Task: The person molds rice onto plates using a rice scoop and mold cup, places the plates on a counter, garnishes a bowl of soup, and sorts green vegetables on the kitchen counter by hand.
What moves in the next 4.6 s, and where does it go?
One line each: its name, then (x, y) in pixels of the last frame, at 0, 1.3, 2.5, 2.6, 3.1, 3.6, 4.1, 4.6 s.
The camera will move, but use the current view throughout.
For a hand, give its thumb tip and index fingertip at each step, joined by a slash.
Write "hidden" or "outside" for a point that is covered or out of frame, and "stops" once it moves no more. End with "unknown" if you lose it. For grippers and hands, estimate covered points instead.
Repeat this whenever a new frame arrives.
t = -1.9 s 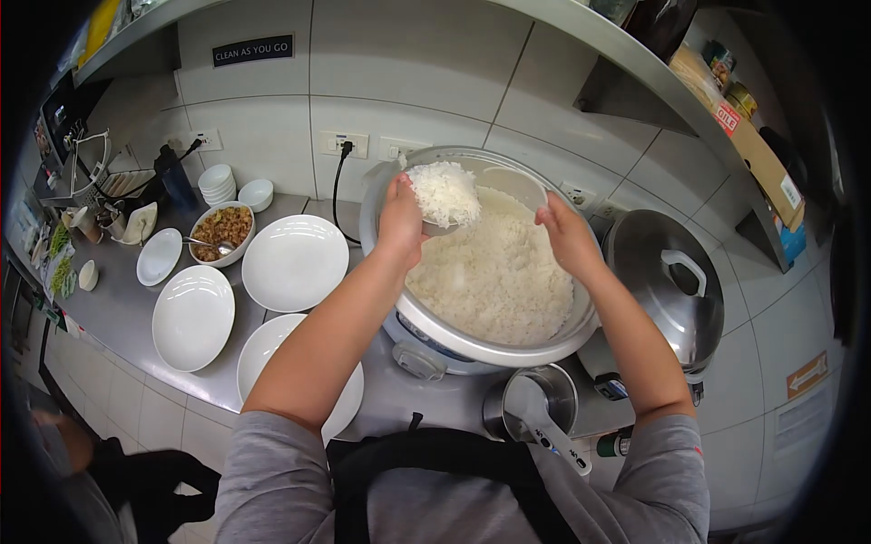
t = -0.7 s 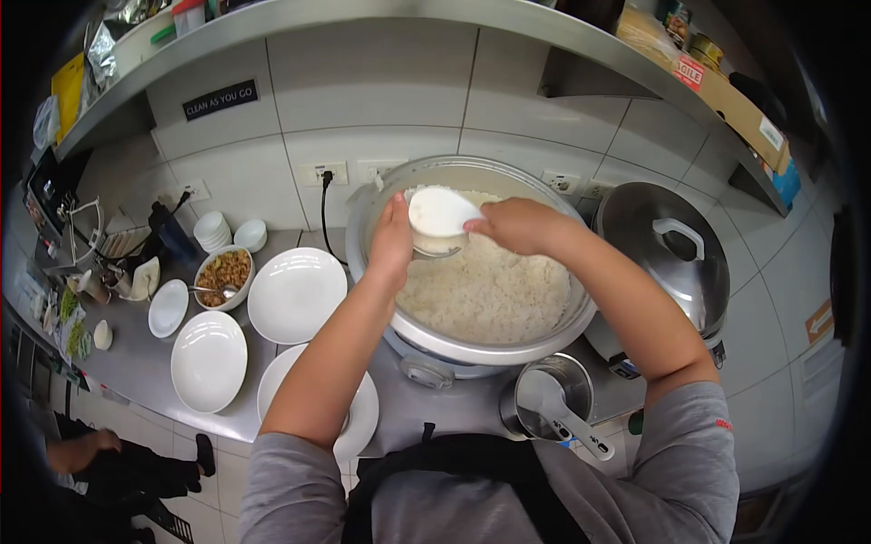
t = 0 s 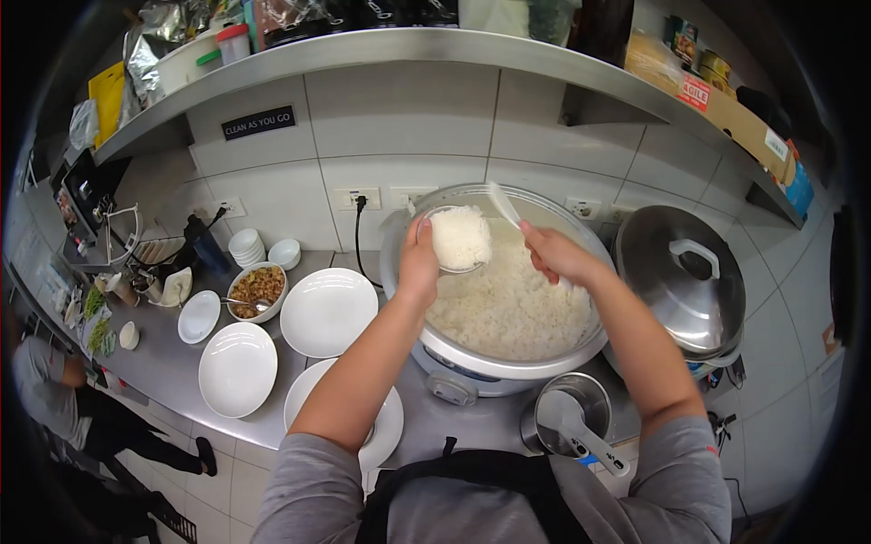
white plastic rice paddle: (509, 211) (466, 242) (576, 440) stops
round metal mold cup: (456, 241) (438, 225) (219, 367) (236, 377) stops
round metal mold cup: hidden (359, 424) (359, 424) (359, 424) (359, 423) (355, 423) (341, 426) (337, 423)
left hand: (424, 222)/(437, 217) (404, 218)/(420, 209) (230, 383)/(210, 364) (250, 396)/(240, 370) (319, 429)/(331, 421) (327, 435)/(335, 423) (270, 425)/(267, 387) (218, 387)/(231, 379)
right hand: (511, 235)/(520, 260) (482, 265)/(506, 269) (442, 447)/(435, 431) (398, 447)/(391, 430) (361, 434)/(347, 423) (363, 430)/(349, 421) (325, 417)/(318, 410) (241, 386)/(240, 383)

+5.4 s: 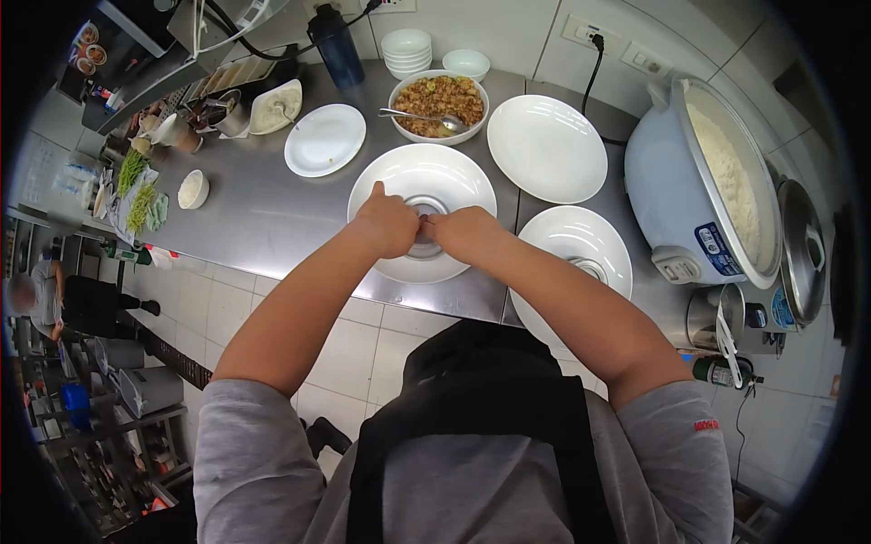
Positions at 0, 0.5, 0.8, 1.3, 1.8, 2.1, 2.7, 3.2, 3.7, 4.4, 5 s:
white plastic rice paddle: (727, 343) (727, 343) (727, 343) (727, 343) (727, 343) (727, 343) (727, 343) (727, 343) (727, 343) (745, 319) (759, 298)
round metal mold cup: (423, 226) (589, 272) (612, 323) (639, 312) (646, 305) (649, 306) (649, 306) (649, 306) (649, 306) (720, 334) hidden
round metal mold cup: (587, 273) (587, 273) (587, 273) (587, 273) (592, 294) (602, 292) (529, 307) (634, 312) (667, 311) (740, 335) (747, 340)
flat metal mold disc: hidden (423, 224) (424, 212) (651, 330) (649, 313) (651, 309) (651, 309) hidden hidden hidden hidden
flat metal mold disc: hidden hidden hidden hidden hidden (594, 285) (591, 291) (670, 308) (655, 307) hidden hidden
left hand: (401, 229)/(409, 226) (403, 201)/(401, 201) (409, 195)/(404, 189) (629, 346)/(637, 323) (587, 312)/(587, 296) (599, 317)/(592, 304) (488, 308)/(504, 311) (613, 306)/(610, 291) (659, 308)/(652, 284) (731, 327)/(730, 307) (746, 319)/(751, 315)
right hand: (444, 235)/(434, 230) (578, 307)/(603, 268) (632, 332)/(625, 325) (667, 311)/(642, 326) (667, 317)/(657, 309) (674, 331)/(687, 308) (601, 315)/(599, 310) (674, 308)/(674, 310) (699, 363)/(701, 346) (721, 317)/(728, 300) (756, 310)/(753, 305)

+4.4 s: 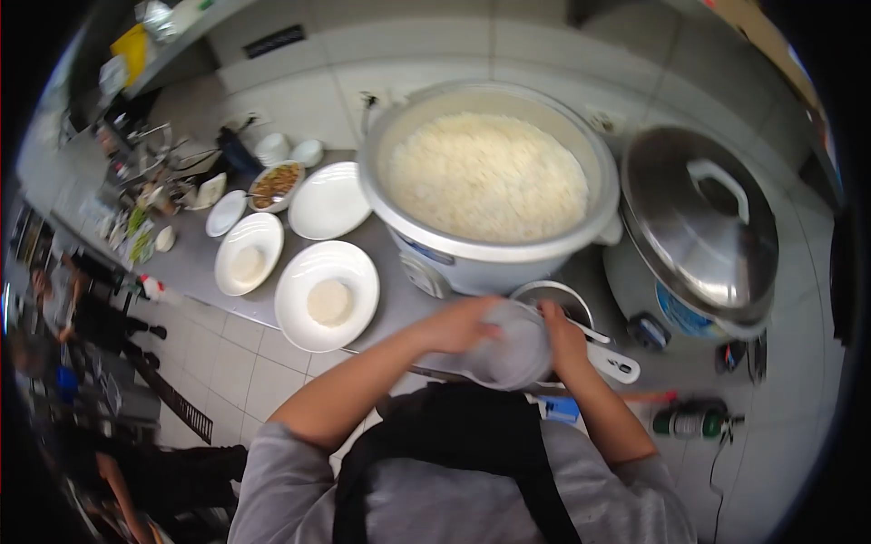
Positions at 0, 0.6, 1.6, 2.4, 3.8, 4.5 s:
white plastic rice paddle: (568, 329) (590, 293) (410, 72) (480, 166) (514, 187) (486, 117)
round metal mold cup: (505, 350) hidden hidden hidden hidden (536, 316)
round metal mold cup: (509, 341) (548, 352) hidden hidden (600, 249) (446, 158)
left hand: (497, 334)/(501, 308) (551, 325)/(566, 319) (552, 326)/(553, 321) (563, 323)/(569, 318) (585, 259)/(608, 250) (432, 128)/(441, 138)
right hand: (532, 332)/(541, 308) (578, 309)/(573, 304) (416, 82)/(413, 73) (510, 150)/(511, 151) (523, 191)/(544, 187) (509, 128)/(530, 134)

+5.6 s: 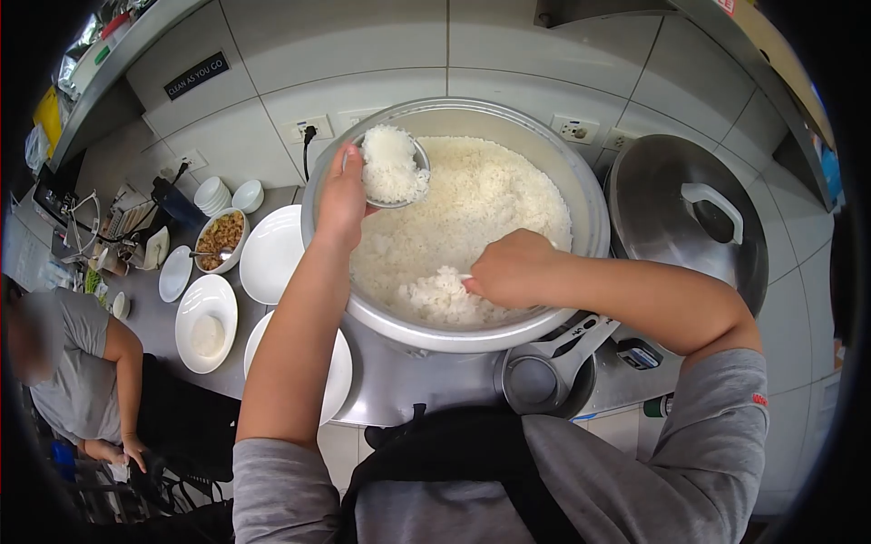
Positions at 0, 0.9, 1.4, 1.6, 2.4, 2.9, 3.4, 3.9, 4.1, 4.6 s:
white plastic rice paddle: (457, 284) (467, 108) (464, 280) (440, 129) (399, 187) (403, 195) (400, 186) (442, 198) (402, 166) (403, 158)
round metal mold cup: (389, 173) (379, 167) (375, 163) (384, 172) (390, 189) (394, 193) (384, 189) (374, 157) (382, 167) (392, 170)
left hand: (350, 146)/(364, 141) (334, 151)/(361, 148) (330, 145)/(351, 137) (340, 146)/(364, 141) (358, 159)/(373, 161) (362, 158)/(372, 157) (360, 156)/(368, 153) (350, 153)/(337, 139) (361, 155)/(350, 136) (353, 148)/(363, 142)
right hand: (474, 285)/(502, 281) (495, 148)/(494, 138) (487, 263)/(521, 281) (473, 163)/(488, 175) (416, 197)/(442, 207) (422, 209)/(446, 210) (411, 202)/(438, 221) (445, 174)/(450, 215) (412, 181)/(421, 222) (422, 169)/(443, 207)

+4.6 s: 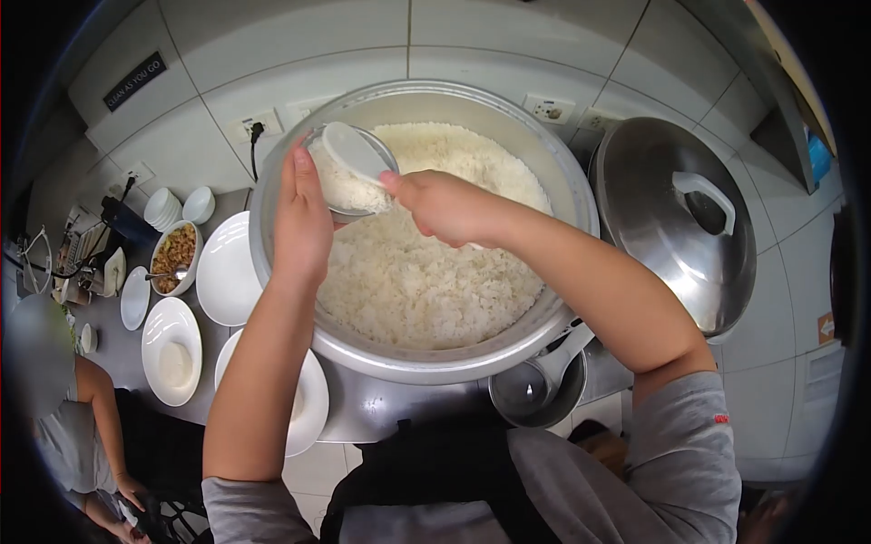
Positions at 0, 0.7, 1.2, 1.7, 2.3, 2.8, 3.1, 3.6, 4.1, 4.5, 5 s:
white plastic rice paddle: (361, 156) (354, 185) (341, 187) (552, 268) (541, 392) (532, 396) stops
round metal mold cup: (348, 173) (336, 178) (322, 165) (295, 161) (242, 305) (279, 467) (227, 375) (229, 281) stops
left hand: (299, 151)/(313, 141) (295, 152)/(309, 144) (274, 155)/(283, 141) (255, 169)/(264, 151) (195, 328)/(224, 284) (262, 477)/(262, 453) (224, 384)/(204, 362) (241, 296)/(237, 271) (210, 298)/(227, 279) (213, 291)/(223, 288) (200, 389)/(212, 399)
right hand: (386, 170)/(412, 213) (375, 208)/(409, 208) (362, 213)/(394, 222) (598, 292)/(601, 276) (568, 389)/(570, 380) (462, 473)/(447, 455) (415, 470)/(404, 455) (390, 453)/(388, 437) (239, 284)/(238, 278) (240, 287)/(241, 287) (313, 398)/(326, 389)

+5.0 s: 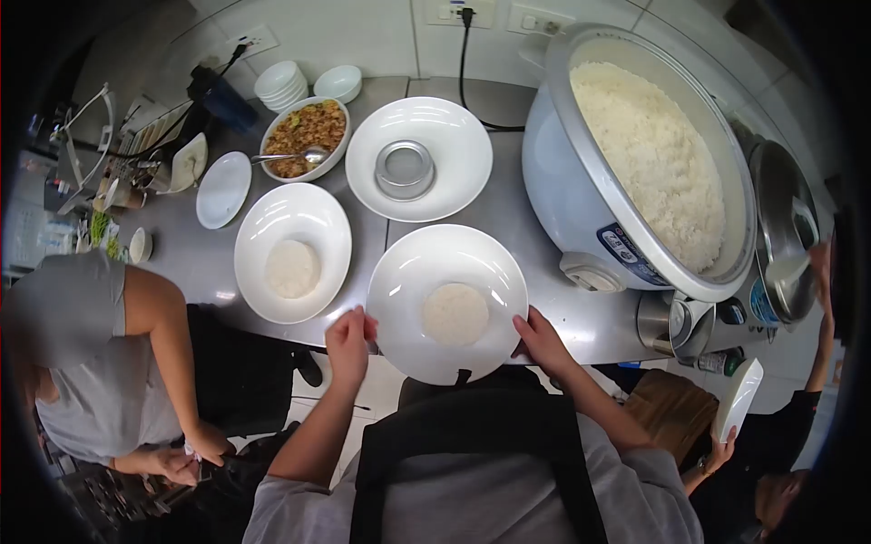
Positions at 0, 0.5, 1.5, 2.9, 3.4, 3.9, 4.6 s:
round metal mold cup: (404, 169) (404, 169) (404, 169) (404, 169) (404, 169) (404, 169) (341, 284)
white ceramic plate: (293, 253) (296, 272) outside outside hidden hidden hidden
white ceramic plate: (446, 303) (446, 309) (429, 429) outside outside outside hidden
white ceramic plate: (419, 158) (419, 158) (419, 158) (419, 158) (419, 158) (419, 158) (338, 265)
left hand: (352, 302)/(366, 315) (305, 324)/(308, 312) outside outside unknown
right hand: (510, 315)/(510, 306) (508, 332)/(499, 312) (482, 410)/(478, 408) outside unknown

